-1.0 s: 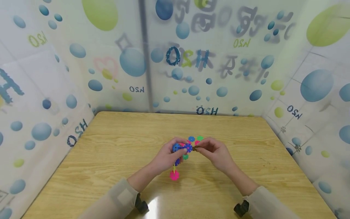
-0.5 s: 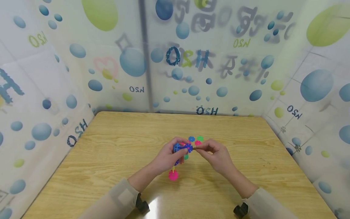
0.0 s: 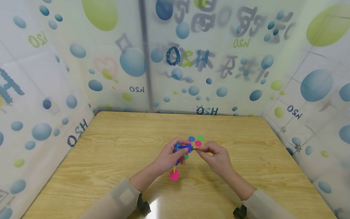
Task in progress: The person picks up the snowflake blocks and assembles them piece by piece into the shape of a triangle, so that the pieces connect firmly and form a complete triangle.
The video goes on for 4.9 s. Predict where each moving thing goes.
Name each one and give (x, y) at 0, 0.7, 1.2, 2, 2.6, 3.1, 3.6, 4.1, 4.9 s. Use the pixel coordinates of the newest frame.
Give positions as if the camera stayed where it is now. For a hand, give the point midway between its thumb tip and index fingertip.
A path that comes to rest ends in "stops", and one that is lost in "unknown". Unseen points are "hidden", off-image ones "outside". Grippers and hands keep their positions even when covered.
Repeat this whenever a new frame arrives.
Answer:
pink snowflake block: (198, 144) (198, 144) (198, 144) (198, 144) (198, 144) (198, 144) (198, 143) (203, 150) (200, 150)
right hand: (195, 151) (193, 152) (193, 152) (195, 152) (201, 140) (196, 142) (195, 144) (200, 148) (200, 148)

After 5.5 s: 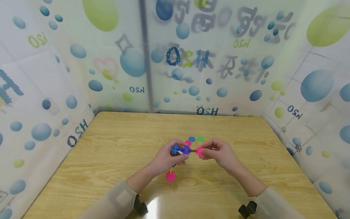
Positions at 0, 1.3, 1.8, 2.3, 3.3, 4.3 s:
right hand: (198, 149) (195, 149) (195, 148) (194, 149) (203, 139) (200, 139)

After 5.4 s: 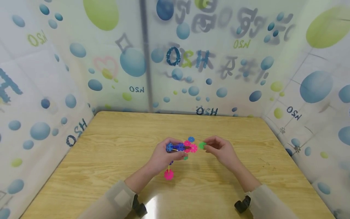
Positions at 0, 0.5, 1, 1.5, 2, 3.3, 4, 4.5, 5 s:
multicolored snowflake block assembly: (174, 153) (174, 152) (174, 152) (175, 152) (175, 151) (185, 138) stops
brown snowflake block: (187, 148) (186, 146) (186, 146) (188, 145) (188, 146) (200, 132) stops
pink snowflake block: (194, 148) (193, 147) (193, 146) (194, 146) (194, 146) (206, 133) stops
light green snowflake block: (202, 145) (200, 146) (200, 146) (199, 146) (199, 146) (213, 134) (213, 132) (212, 133) (212, 135)
right hand: (200, 145) (199, 146) (198, 147) (198, 148) (197, 148) (202, 133) stops

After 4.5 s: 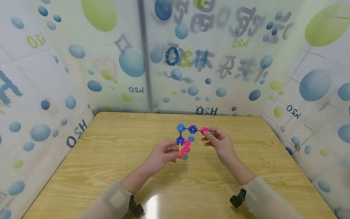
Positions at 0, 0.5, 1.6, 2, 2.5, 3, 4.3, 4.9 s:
multicolored snowflake block assembly: (185, 137) (184, 136) (179, 131) (179, 131) (183, 132) stops
brown snowflake block: (199, 130) (199, 131) (193, 124) (192, 123) (196, 125) (198, 127) (199, 128) (197, 126)
pink snowflake block: (205, 131) (205, 132) (198, 125) (197, 125) (201, 127) (204, 128) (204, 129) (203, 127)
light green snowflake block: (212, 133) (211, 134) (204, 127) (203, 126) (207, 128) (209, 129) (210, 131) (208, 128)
teal green snowflake block: (186, 157) (186, 157) (183, 156) (186, 157) (191, 153) (191, 148) (190, 152) (187, 148)
left hand: (177, 149) (177, 148) (173, 143) (173, 142) (176, 144) (179, 145) (178, 146) (177, 144)
right hand: (201, 131) (200, 132) (183, 155) (183, 158) (190, 153) (191, 148) (189, 152) (190, 149)

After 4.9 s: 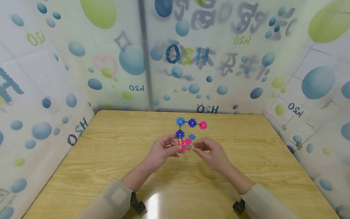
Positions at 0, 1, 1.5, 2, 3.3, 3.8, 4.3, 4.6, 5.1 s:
light blue snowflake block: (192, 137) (192, 137) (192, 137) (195, 141) (198, 148) (196, 149) stops
right hand: (190, 147) (191, 137) (189, 136) (191, 141) (196, 148) (194, 149) stops

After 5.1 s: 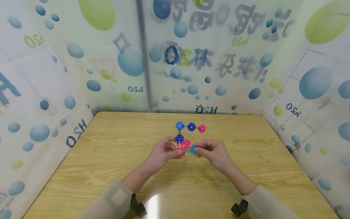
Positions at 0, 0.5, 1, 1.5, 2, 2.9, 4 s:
multicolored snowflake block assembly: (184, 136) (185, 136) (184, 132) stops
brown snowflake block: (197, 128) (198, 129) (197, 124) (192, 123) (193, 123) stops
pink snowflake block: (202, 129) (203, 129) (202, 126) (197, 123) (198, 124) stops
light green snowflake block: (208, 130) (209, 130) (208, 127) (202, 125) (204, 125) stops
teal green snowflake block: (188, 151) (188, 152) (187, 147) stops
light blue snowflake block: (194, 150) (194, 150) (193, 146) (188, 143) stops
pink snowflake block: (187, 148) (187, 148) (187, 148) (187, 148) (187, 148) (186, 150) (193, 153)
left hand: (178, 146) (178, 146) (176, 142) stops
right hand: (191, 148) (191, 149) (190, 144) (187, 148) (184, 146) (184, 150) (190, 154)

